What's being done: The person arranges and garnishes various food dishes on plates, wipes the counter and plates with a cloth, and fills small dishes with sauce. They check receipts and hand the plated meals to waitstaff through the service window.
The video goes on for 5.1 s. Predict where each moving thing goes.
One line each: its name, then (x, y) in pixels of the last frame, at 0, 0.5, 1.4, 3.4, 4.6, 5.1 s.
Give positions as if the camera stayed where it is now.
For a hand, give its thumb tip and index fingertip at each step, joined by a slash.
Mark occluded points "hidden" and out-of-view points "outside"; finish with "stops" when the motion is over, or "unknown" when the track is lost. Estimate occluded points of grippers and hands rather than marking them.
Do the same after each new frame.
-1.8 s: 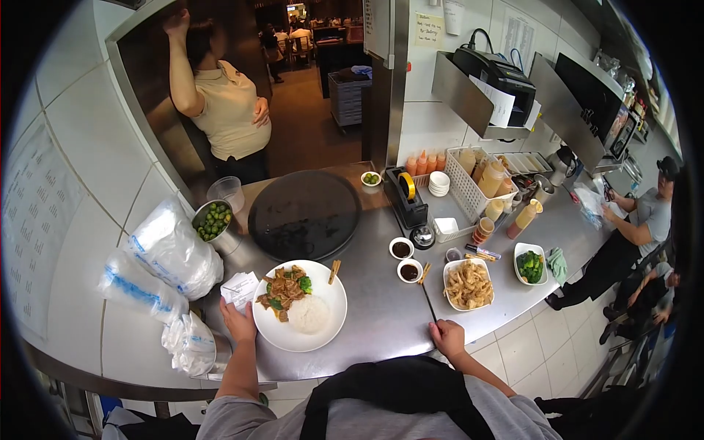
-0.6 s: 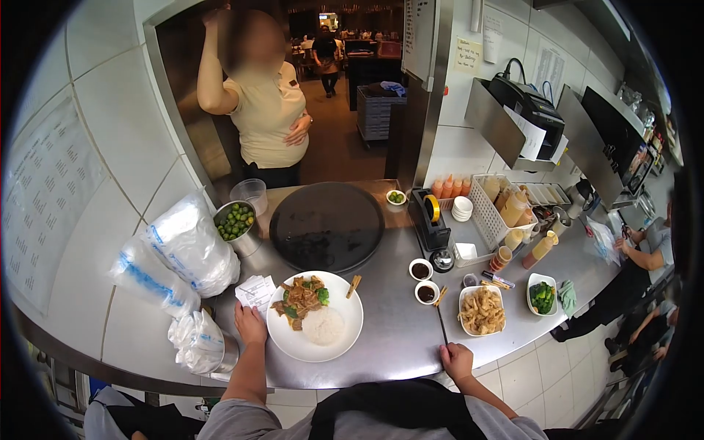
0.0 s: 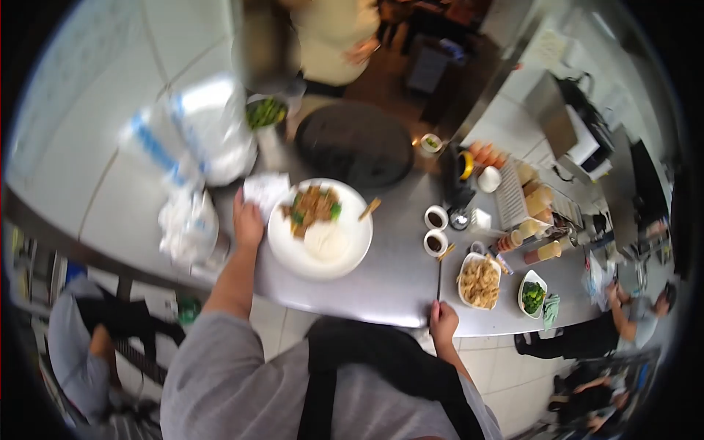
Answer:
white paper receipt: (265, 189) (261, 185) (394, 69) (429, 77) (415, 66) (411, 66)
left hand: (255, 206)/(254, 205) (247, 182)/(246, 181) (380, 60)/(389, 63) (418, 74)/(426, 76) (399, 63)/(407, 63) (397, 65)/(404, 67)

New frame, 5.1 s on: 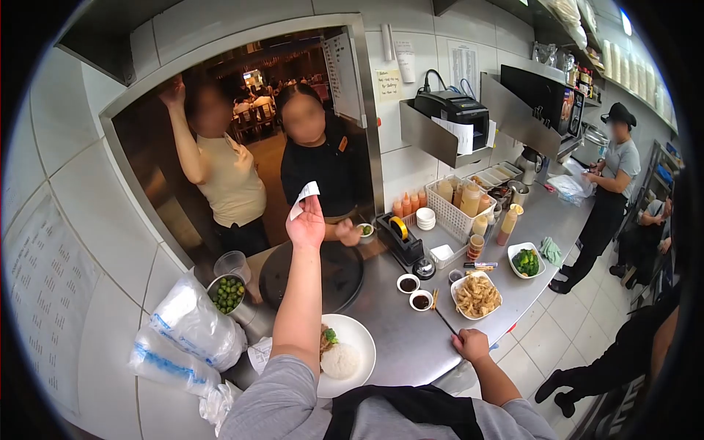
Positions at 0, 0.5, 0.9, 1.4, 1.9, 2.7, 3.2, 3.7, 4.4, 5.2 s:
white paper receipt: (305, 197) (310, 200) (309, 202) (237, 288) (246, 333) (269, 349) (268, 356) stops
left hand: (295, 204)/(300, 203) (297, 206)/(305, 198) (296, 209)/(304, 203) (235, 291)/(233, 286) (245, 334)/(238, 330) (293, 358)/(267, 350) (389, 370)/(384, 350) (393, 366)/(388, 349) (388, 359)/(386, 350) (389, 362)/(385, 350)
right hand: (453, 338)/(463, 341) (453, 337)/(462, 341) (454, 337)/(463, 341) (455, 337)/(463, 340) (455, 336)/(463, 340) (456, 336)/(463, 338) (458, 336)/(466, 341) (474, 326)/(470, 337) (470, 318)/(460, 329) (461, 337)/(462, 345)

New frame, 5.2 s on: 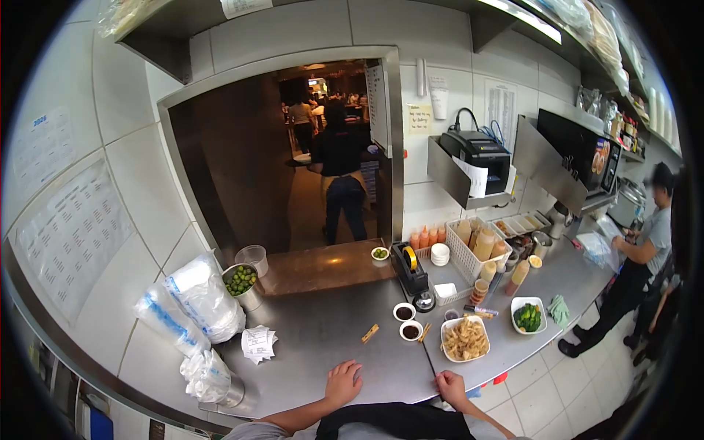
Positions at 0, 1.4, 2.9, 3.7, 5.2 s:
left hand: (360, 378)/(360, 366) (380, 397)/(387, 391) (472, 397)/(484, 394) (541, 423)/(542, 417) (580, 433)/(578, 427)
right hand: (437, 375)/(436, 383) outside outside unknown

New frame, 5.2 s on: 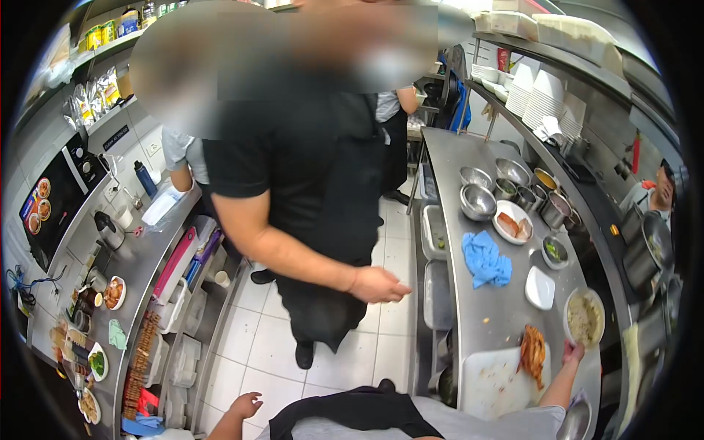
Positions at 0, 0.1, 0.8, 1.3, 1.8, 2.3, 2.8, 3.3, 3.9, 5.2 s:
round white plate of fried rice: (584, 319) (587, 325) (147, 388) (87, 403) (97, 411) hidden hidden hidden hidden hidden
green cloth: (117, 334) (117, 334) (117, 334) (98, 359) (83, 383) (106, 434) (90, 431) hidden hidden hidden
left hand: (263, 404)/(260, 396) (251, 411)/(250, 404) (128, 400)/(139, 393) (91, 431)/(97, 425) (101, 437)/(108, 432) unknown
right hand: (579, 340)/(575, 337) (579, 352)/(575, 348) (176, 399)/(173, 381) (115, 326)/(112, 317) (76, 398)/(85, 406) unknown

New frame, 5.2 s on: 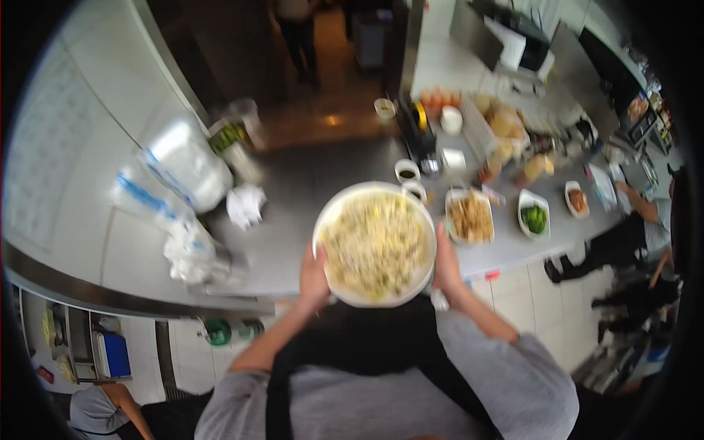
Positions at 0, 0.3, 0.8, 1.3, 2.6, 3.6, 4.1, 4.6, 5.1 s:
round white plate of fried rice: (375, 244) (363, 244) (334, 254) (298, 248) (310, 241) stops
green cloth: hidden (425, 258) (392, 265) (492, 287) (502, 231) stops
square white dish of fried strips: (470, 217) (470, 217) (470, 217) (470, 217) (470, 217) (470, 223) (468, 223) (468, 228) (450, 250)
left hand: (322, 245)/(328, 236) (297, 236)/(311, 225) (289, 245)/(297, 241) (258, 254)/(267, 247) (437, 236)/(438, 238) (449, 231)/(448, 225) (425, 251)/(420, 249) (301, 275)/(305, 270) (290, 270)/(288, 256)
right hand: (436, 228)/(416, 229) (416, 217)/(405, 220) (378, 241)/(372, 235) (487, 271)/(491, 286) (481, 185)/(482, 183) (499, 212)/(494, 210) (507, 234)/(508, 233) (487, 242)/(486, 228) (463, 269)/(471, 258)

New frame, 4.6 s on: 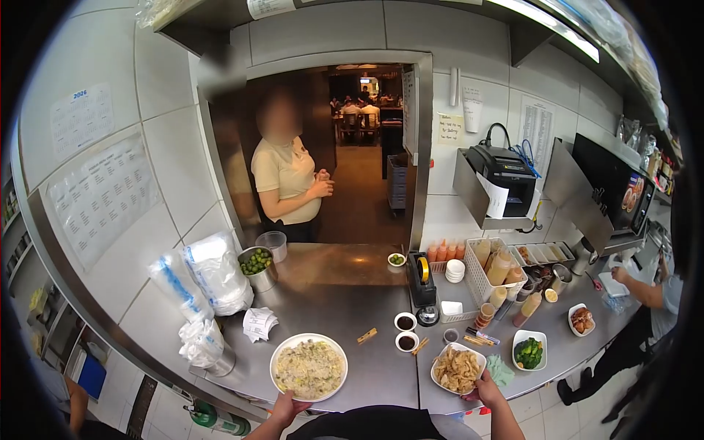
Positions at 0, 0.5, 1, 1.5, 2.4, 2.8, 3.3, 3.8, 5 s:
round white plate of fried rice: (308, 367) (311, 367) (318, 293) (299, 299) stops
square white dish of fried strips: (458, 370) (436, 390) (384, 372) (354, 300) stops
wooden clothespin: (366, 335) (366, 335) (366, 335) (377, 348) (401, 372) (471, 383) (470, 361) stops
left hand: (292, 391)/(298, 388) (284, 384)/(286, 373) (301, 313)/(309, 310) (286, 315)/(289, 314) (297, 339)/(295, 333) (372, 404)/(381, 396) (390, 438)/(415, 430) (385, 435)/(386, 427) (293, 377)/(290, 362)
right hand: (475, 381)/(477, 369) (446, 406)/(457, 396) (399, 388)/(408, 378) (357, 314)/(369, 310) (393, 374)/(389, 369) (465, 387)/(458, 380) (435, 426)/(430, 423) (497, 407)/(494, 402) (405, 346)/(407, 343)

